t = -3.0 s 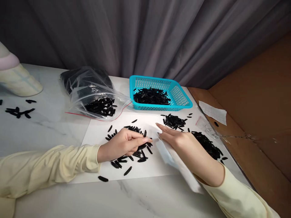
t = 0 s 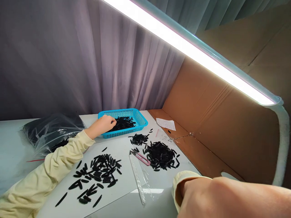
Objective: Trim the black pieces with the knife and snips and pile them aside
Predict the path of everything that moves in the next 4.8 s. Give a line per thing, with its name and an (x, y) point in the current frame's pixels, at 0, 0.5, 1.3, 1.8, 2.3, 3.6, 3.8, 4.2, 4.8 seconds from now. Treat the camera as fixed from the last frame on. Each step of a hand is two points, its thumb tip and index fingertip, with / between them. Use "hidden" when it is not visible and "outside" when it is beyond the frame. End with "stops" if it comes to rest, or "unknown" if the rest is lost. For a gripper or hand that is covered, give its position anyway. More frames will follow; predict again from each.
handful of black pieces: hidden (112, 153) (109, 168) (109, 167) (108, 166) stops
left hand: (117, 122)/(117, 125) (125, 132)/(120, 151) (124, 147)/(125, 165) (121, 162)/(125, 161) (119, 161)/(123, 161) (117, 162)/(124, 156) stops

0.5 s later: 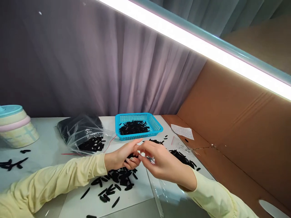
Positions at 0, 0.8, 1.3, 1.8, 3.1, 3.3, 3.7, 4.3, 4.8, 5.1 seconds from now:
small black piece: hidden (139, 167) (141, 165) (140, 165) (140, 162) (140, 163) (139, 163) (139, 164) (140, 164) (145, 147)
handful of black pieces: (131, 157) (128, 171) (127, 170) (126, 169) (125, 169) (125, 169) (125, 170) (125, 170) (125, 170) (124, 167)
left hand: (144, 136)/(139, 155) (143, 152)/(142, 170) (138, 167)/(141, 166) (136, 165)/(139, 166) (135, 166)/(142, 161) (135, 167)/(142, 160) (135, 167)/(142, 160) (135, 167)/(142, 161) (135, 168)/(142, 160) (132, 154)/(139, 152)
right hand: (143, 156)/(137, 157) (141, 161)/(143, 170) (144, 159)/(145, 167) (142, 160)/(142, 171) (144, 162)/(141, 164) (143, 163)/(141, 164) (143, 165)/(140, 163) (141, 166)/(138, 164) (141, 168)/(139, 166) (146, 148)/(145, 147)

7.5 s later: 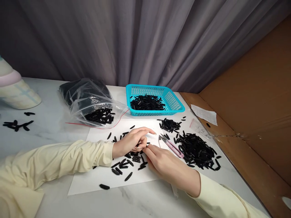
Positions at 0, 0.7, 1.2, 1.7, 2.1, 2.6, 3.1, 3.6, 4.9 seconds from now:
small black piece: hidden (161, 149) (161, 153) (161, 155) (161, 153) (159, 149) (159, 144) (157, 145) (158, 148)
handful of black pieces: (139, 144) (139, 148) (139, 152) (139, 153) (139, 153) (139, 152) (139, 150) (140, 149) (140, 154)
left hand: (150, 131)/(156, 135) (154, 148)/(157, 149) (154, 154)/(159, 150) (153, 154)/(159, 153) (153, 154)/(159, 152) (153, 152)/(159, 148) (151, 149)/(160, 144) (153, 147)/(159, 136) (151, 150)/(162, 144)
right hand: (150, 156)/(143, 155) (162, 151)/(167, 157) (163, 155)/(167, 162) (166, 155)/(165, 161) (168, 155)/(164, 158) (164, 152)/(164, 153) (159, 147)/(153, 144) (160, 149)/(153, 143) (163, 151)/(164, 146)

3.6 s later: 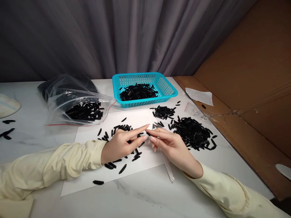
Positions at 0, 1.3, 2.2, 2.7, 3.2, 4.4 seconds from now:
small black piece: (148, 134) (148, 137) (148, 137) (148, 137) (148, 138) (143, 92)
handful of black pieces: (130, 141) (130, 146) (130, 145) (130, 145) (130, 145) (112, 136)
left hand: (144, 137)/(149, 124) (141, 140)/(152, 133) (142, 140)/(152, 131) (142, 140)/(152, 131) (142, 140)/(151, 133) (120, 117)/(133, 124)
right hand: (150, 138)/(144, 133) (154, 139)/(154, 134) (154, 141)/(156, 134) (154, 141)/(157, 132) (154, 140)/(157, 132) (131, 95)/(128, 94)

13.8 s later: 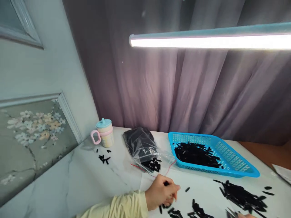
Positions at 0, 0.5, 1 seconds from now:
handful of black pieces: (167, 183) (172, 191) hidden
left hand: (184, 186)/(173, 196) (190, 196)/(175, 203) unknown

